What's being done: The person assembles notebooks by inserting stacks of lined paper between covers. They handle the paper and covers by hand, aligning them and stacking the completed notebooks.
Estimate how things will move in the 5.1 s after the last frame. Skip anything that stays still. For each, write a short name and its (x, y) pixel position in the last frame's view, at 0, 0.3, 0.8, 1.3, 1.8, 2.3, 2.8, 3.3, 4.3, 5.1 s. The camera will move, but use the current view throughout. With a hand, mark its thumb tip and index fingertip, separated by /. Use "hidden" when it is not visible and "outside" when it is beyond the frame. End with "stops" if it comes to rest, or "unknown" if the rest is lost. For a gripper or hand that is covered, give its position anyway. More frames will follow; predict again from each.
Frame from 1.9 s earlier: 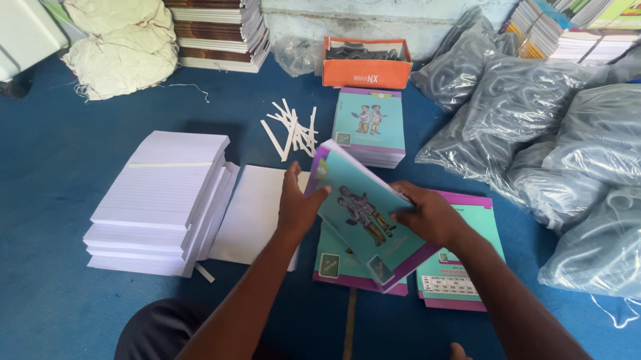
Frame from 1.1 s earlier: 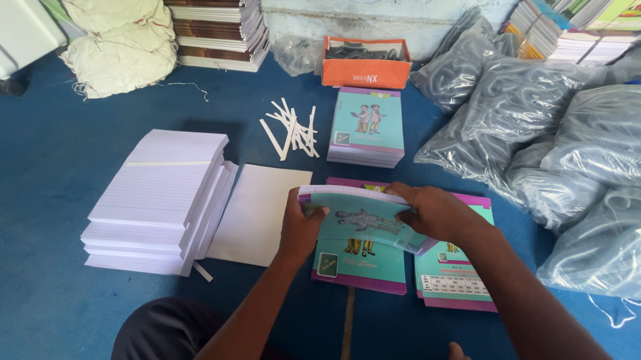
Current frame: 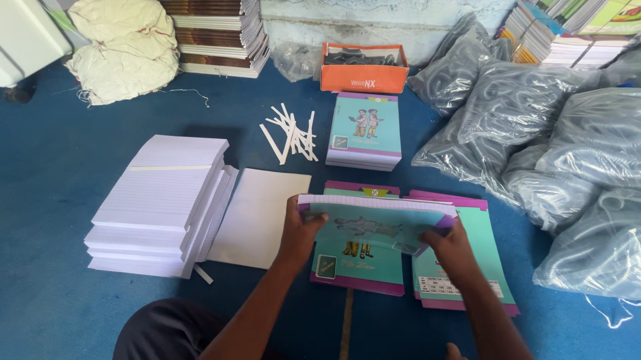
teal and purple covered notebook: (373, 223) (373, 217) (373, 217) (368, 222) (370, 215) (369, 216) (371, 218) (368, 220) (383, 191) (392, 207)
left hand: (325, 216)/(313, 198) (324, 212)/(315, 200) (324, 216)/(315, 201) (320, 221)/(307, 202) (332, 213)/(315, 203) (330, 212)/(321, 204) (332, 214)/(323, 206) (330, 216)/(319, 208) (343, 212)/(341, 192) (356, 207)/(347, 192)
right hand: (420, 232)/(423, 214) (426, 229)/(426, 219) (420, 230)/(421, 218) (419, 230)/(419, 217) (418, 235)/(417, 222) (438, 214)/(442, 184) (388, 212)/(398, 180) (357, 224)/(357, 196) (401, 197)/(398, 183) (400, 219)/(403, 213)

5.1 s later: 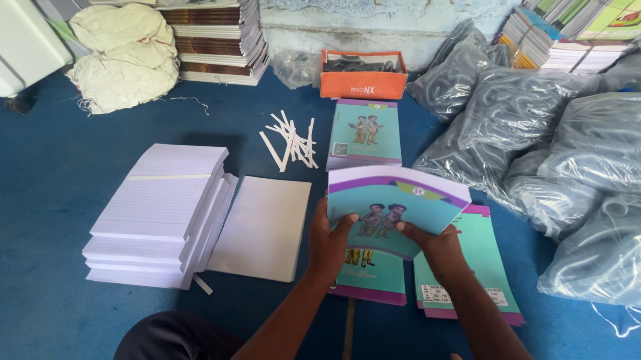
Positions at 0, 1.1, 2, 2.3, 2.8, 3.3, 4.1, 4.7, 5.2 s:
teal and purple covered notebook: (391, 214) (381, 215) (380, 214) (379, 212) (377, 215) (376, 214) (374, 172) (377, 125) (374, 115)
left hand: (355, 215)/(346, 200) (347, 222)/(335, 213) (342, 226)/(330, 215) (342, 224)/(331, 214) (339, 228)/(330, 218) (334, 229)/(326, 217) (339, 172)/(338, 162) (345, 120)/(342, 119) (346, 109)/(344, 108)
right hand: (399, 226)/(402, 220) (398, 229)/(416, 216) (402, 233)/(413, 219) (403, 234)/(410, 221) (415, 233)/(409, 227) (415, 237)/(411, 230) (416, 179)/(410, 178) (413, 122)/(411, 128) (403, 112)/(402, 120)

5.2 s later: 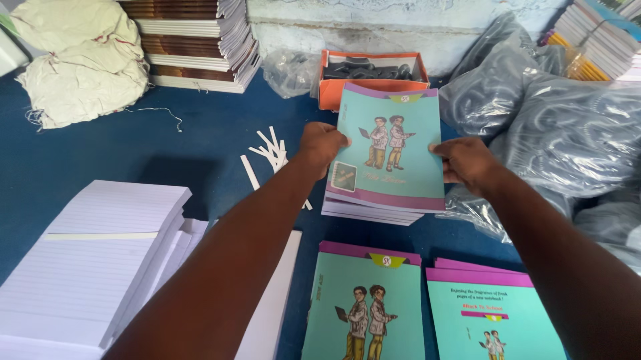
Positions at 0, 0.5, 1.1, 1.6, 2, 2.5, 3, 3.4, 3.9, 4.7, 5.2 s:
teal and purple covered notebook: (389, 147) (382, 155) (378, 156) stops
left hand: (350, 139)/(348, 136) (347, 147)/(347, 143) (344, 151)/(340, 146) (344, 151)/(341, 146) (344, 152)/(339, 148) (342, 150)/(333, 147) (350, 150)/(337, 151) (354, 155)/(347, 166) (357, 157)/(338, 167) (322, 145)/(310, 160) (310, 176)/(305, 193)
right hand: (431, 146)/(428, 154) (420, 152)/(417, 161) (414, 156)/(414, 165) (413, 157)/(415, 166) (413, 156)/(416, 163) (413, 161)/(417, 166) (413, 158)/(415, 168) (418, 129)/(403, 172) (416, 125)/(405, 164) (464, 140)/(448, 184) (497, 173)/(462, 214)

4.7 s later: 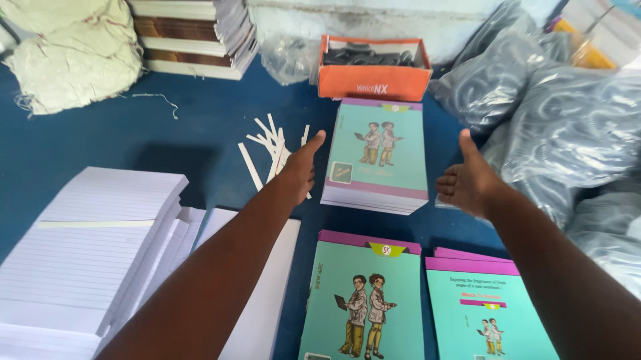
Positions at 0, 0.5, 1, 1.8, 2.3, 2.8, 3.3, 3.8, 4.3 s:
thin white paper strip: (95, 224) (95, 224) (95, 224) (95, 224) (95, 224) (95, 224) (95, 224) (100, 228) (120, 235)
left hand: (323, 134)/(309, 150) (310, 165)/(304, 183) (315, 225)/(312, 224) (307, 337)/(313, 321) (310, 356)/(312, 336) (221, 282)/(225, 267) (188, 264)/(174, 223) (181, 266)/(171, 226) (180, 274)/(169, 229)
right hand: (467, 129)/(449, 175) (501, 163)/(464, 205) (501, 227)/(448, 252) (447, 331)/(401, 331) (426, 334)/(392, 339) (423, 335)/(391, 343) stops

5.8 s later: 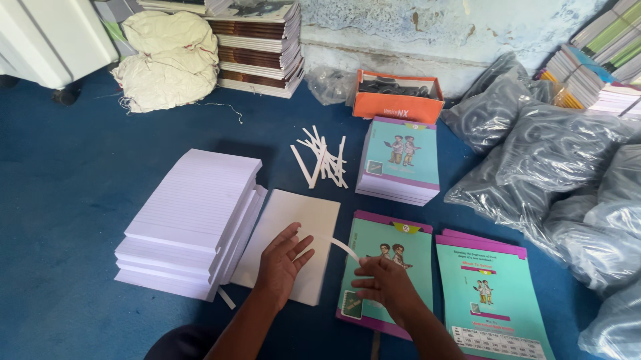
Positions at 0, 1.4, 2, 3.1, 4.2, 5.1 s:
thin white paper strip: (344, 247) (307, 124) (330, 149) stops
left hand: (294, 236)/(298, 225) (276, 230)/(283, 229) (276, 225)/(282, 225) (275, 227)/(278, 223) (183, 244)/(200, 225) (192, 235)/(196, 219)
right hand: (364, 257)/(362, 264) (339, 155)/(342, 148) (303, 195)/(305, 194) (305, 215)/(305, 215) (224, 221)/(220, 246) (230, 214)/(217, 231)

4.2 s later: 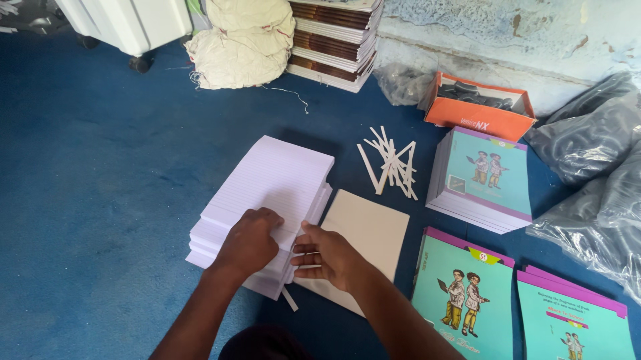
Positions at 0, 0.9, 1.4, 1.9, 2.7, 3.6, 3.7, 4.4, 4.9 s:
bundle of lined paper: (268, 191) (268, 187) (265, 172) (273, 138) (403, 196) (454, 299) (455, 301) (446, 306) (446, 309)
left hand: (263, 240)/(279, 221) (272, 231)/(278, 215) (271, 203)/(274, 193) (286, 139)/(298, 119) (365, 209)/(348, 209) (425, 299)/(408, 286) (426, 300)/(409, 288) (426, 304)/(412, 295) (429, 295)/(401, 276)
right hand: (305, 222)/(295, 245) (312, 215)/(294, 229) (302, 201)/(298, 177) (320, 146)/(320, 128) (456, 205)/(459, 189) (505, 292)/(498, 298) (503, 294)/(498, 303) (488, 297)/(492, 295) (489, 299)/(496, 298)

